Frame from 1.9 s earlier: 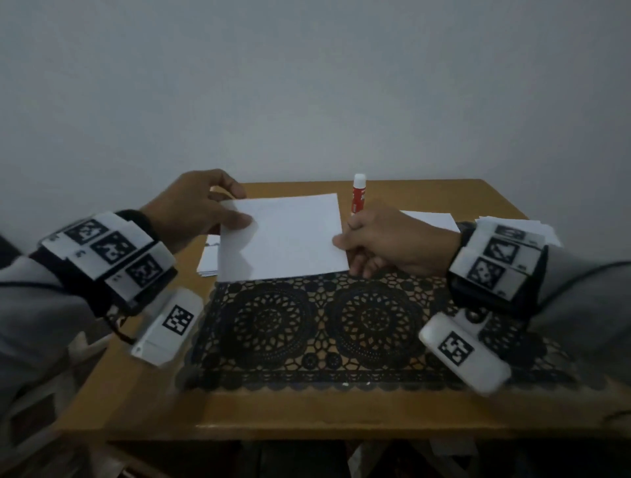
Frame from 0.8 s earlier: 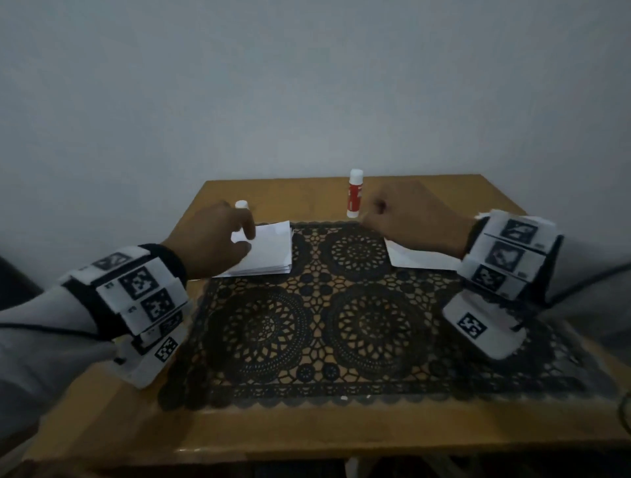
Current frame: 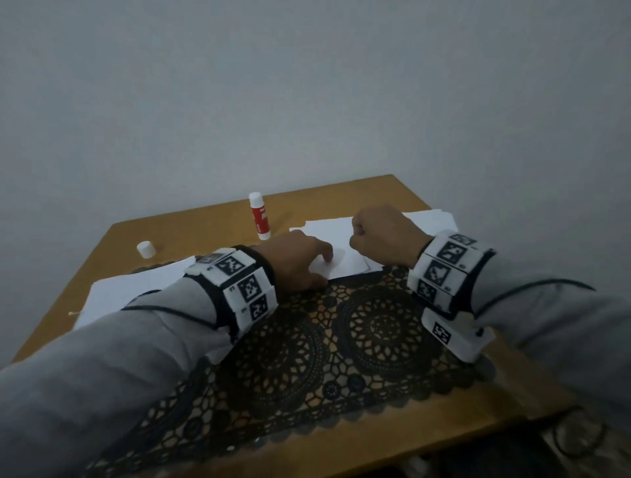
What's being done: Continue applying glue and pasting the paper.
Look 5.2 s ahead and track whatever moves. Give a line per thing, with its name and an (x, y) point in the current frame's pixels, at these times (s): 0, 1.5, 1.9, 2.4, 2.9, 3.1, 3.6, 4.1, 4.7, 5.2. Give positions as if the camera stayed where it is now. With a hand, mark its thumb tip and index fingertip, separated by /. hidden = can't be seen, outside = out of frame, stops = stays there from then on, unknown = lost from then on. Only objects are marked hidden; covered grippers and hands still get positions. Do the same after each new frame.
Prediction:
red and white glue stick: (259, 216) (259, 216) (259, 216) (254, 231) (216, 312) (213, 314) (275, 290) (311, 280) (307, 288) (326, 315)
white paper sheet: (337, 252) (264, 346) (271, 345) stops
left hand: (329, 278)/(333, 259) (229, 354)/(234, 349) (230, 352)/(238, 345) (237, 388)/(238, 358) (244, 414)/(250, 350) (243, 414)/(249, 350) (249, 402)/(245, 368) (262, 369)/(277, 323) (267, 359)/(289, 308) (267, 361)/(290, 309)
right hand: (358, 237)/(365, 239) (313, 233)/(319, 235) (251, 227)/(261, 221) (250, 240)/(259, 245) (207, 305)/(218, 311) (200, 318)/(220, 315) (262, 295)/(282, 295) (297, 282)/(314, 282) (293, 294)/(297, 293) (307, 324)/(312, 327)

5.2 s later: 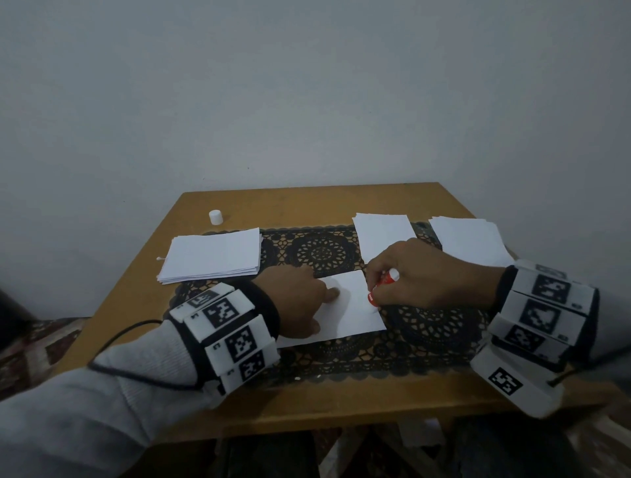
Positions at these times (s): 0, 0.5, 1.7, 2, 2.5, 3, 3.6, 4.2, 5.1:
red and white glue stick: (383, 288) (395, 295) (390, 253) (349, 249) (335, 258) (359, 294) (376, 301) (361, 256) (369, 294)
white paper sheet: (327, 307) (327, 307) (318, 288) (317, 305) (316, 306) (316, 305) (309, 318) (313, 298) (313, 301)
left hand: (323, 321)/(344, 282) (334, 318)/(342, 284) (314, 278)/(316, 255) (312, 305)/(310, 273) (311, 305)/(310, 275) (310, 306)/(309, 275) (283, 280)/(322, 285) (298, 302)/(308, 277) (305, 313)/(319, 281)
right hand: (366, 293)/(369, 297) (379, 299)/(379, 307) (376, 253)/(378, 260) (338, 248)/(340, 251) (327, 262)/(335, 269) (345, 301)/(352, 310) (362, 297)/(372, 310) (352, 258)/(358, 267) (353, 299)/(360, 309)

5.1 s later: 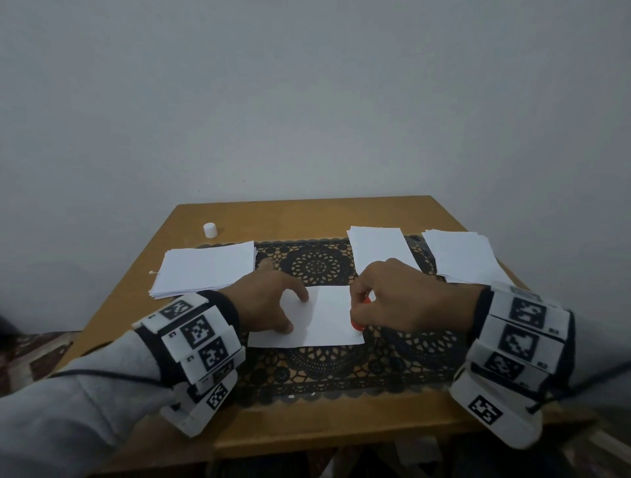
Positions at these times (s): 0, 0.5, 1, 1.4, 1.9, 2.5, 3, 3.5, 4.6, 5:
red and white glue stick: (363, 310) (386, 267) (338, 206) (327, 215) stops
white paper sheet: (465, 256) (465, 256) (465, 256) (465, 256) (465, 256) (474, 247) (469, 249) (482, 223) (301, 296) (296, 307)
left hand: (299, 328)/(314, 296) (298, 330)/(312, 300) (298, 327)/(312, 299) (297, 326)/(315, 297) (298, 325)/(315, 298) (298, 328)/(313, 300) (299, 326)/(314, 298) (300, 324)/(314, 295) (268, 286)/(249, 299) (265, 294)/(248, 309)
right hand: (347, 314)/(354, 324) (392, 271)/(379, 275) (331, 215)/(338, 204) (323, 225)/(331, 212) (362, 221)/(365, 209) (450, 275)/(446, 260) (452, 268)/(461, 272) (475, 226)/(489, 223) (354, 288)/(364, 293) (347, 293)/(361, 302)

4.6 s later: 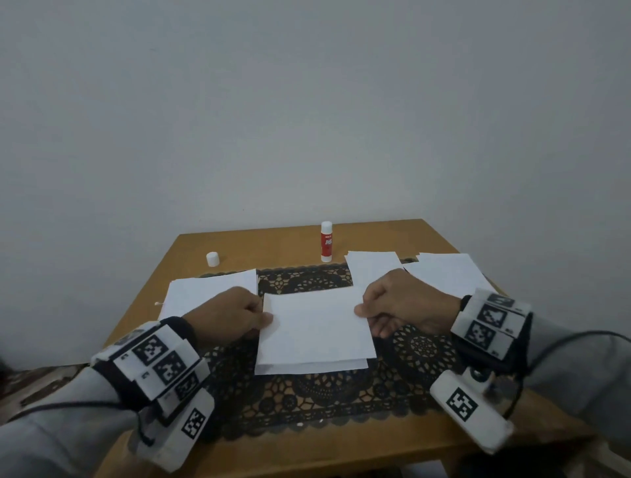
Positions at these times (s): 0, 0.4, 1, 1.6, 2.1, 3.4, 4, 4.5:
white paper sheet: (314, 326) (311, 335) (311, 339) stops
left hand: (272, 314)/(255, 327) (270, 322)/(254, 337) (272, 328)/(256, 338) (272, 330)/(257, 335) (277, 340)/(275, 332) (278, 347)/(272, 335) (326, 425)/(316, 359) (324, 401)/(306, 340)
right hand: (355, 312)/(365, 317) (349, 318)/(363, 326) (348, 320)/(362, 326) (347, 323)/(364, 327) (341, 325)/(361, 325) (321, 388)/(319, 320) (332, 365)/(326, 311) (332, 365)/(326, 312)

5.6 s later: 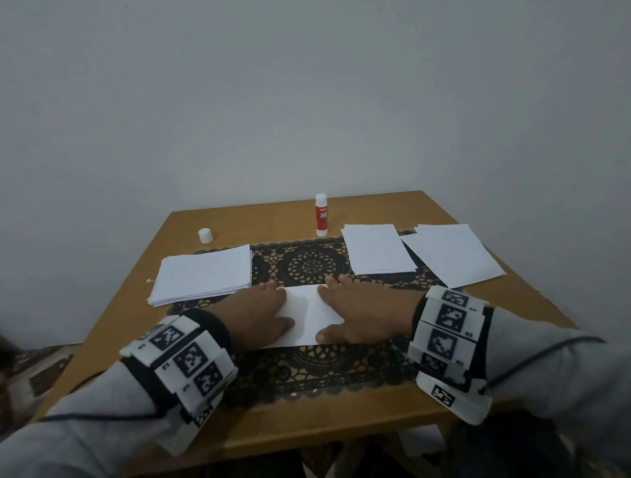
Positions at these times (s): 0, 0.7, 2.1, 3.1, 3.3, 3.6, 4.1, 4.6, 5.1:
white paper sheet: (305, 315) (305, 316) (306, 316) (305, 318) (305, 317) (304, 319) (302, 313) (269, 281) (210, 257)
left hand: (298, 319)/(291, 289) (299, 323)/(296, 286) (294, 315)/(294, 289) (287, 311)/(281, 283) (287, 314)/(278, 283) (275, 300)/(267, 288) (255, 271)/(269, 273) (216, 244)/(229, 248) (176, 258)/(160, 246)
right hand: (317, 336)/(319, 283) (315, 334)/(318, 285) (321, 317)/(325, 298) (324, 312)/(331, 289) (326, 312)/(334, 286) (324, 313)/(328, 286) (323, 306)/(332, 278) (312, 273)/(320, 285) (250, 255)/(261, 262)

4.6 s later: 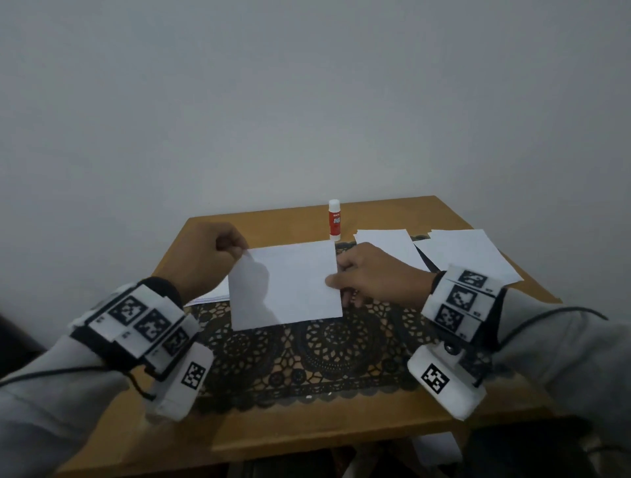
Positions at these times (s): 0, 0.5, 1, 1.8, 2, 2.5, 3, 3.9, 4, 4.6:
white paper sheet: (285, 285) (227, 261) (221, 274) stops
white paper sheet: (388, 247) (388, 247) (388, 247) (388, 247) (394, 252) (397, 256) (377, 280) (333, 317) stops
left hand: (234, 249)/(246, 253) (195, 262)/(180, 251) (195, 288)/(193, 282) (385, 273)/(387, 252) (398, 269)/(396, 247) (393, 274)/(395, 257) (343, 292)/(367, 286) (300, 311)/(330, 311) (301, 313)/(330, 313) (303, 323)/(329, 314)
right hand: (326, 278)/(334, 290) (266, 259)/(276, 267) (255, 266)/(263, 273) (419, 240)/(427, 248) (418, 237)/(418, 247) (417, 238)/(416, 241) (420, 242)/(420, 247) (368, 235)/(369, 233) (349, 230)/(356, 222) (324, 224)/(329, 224)

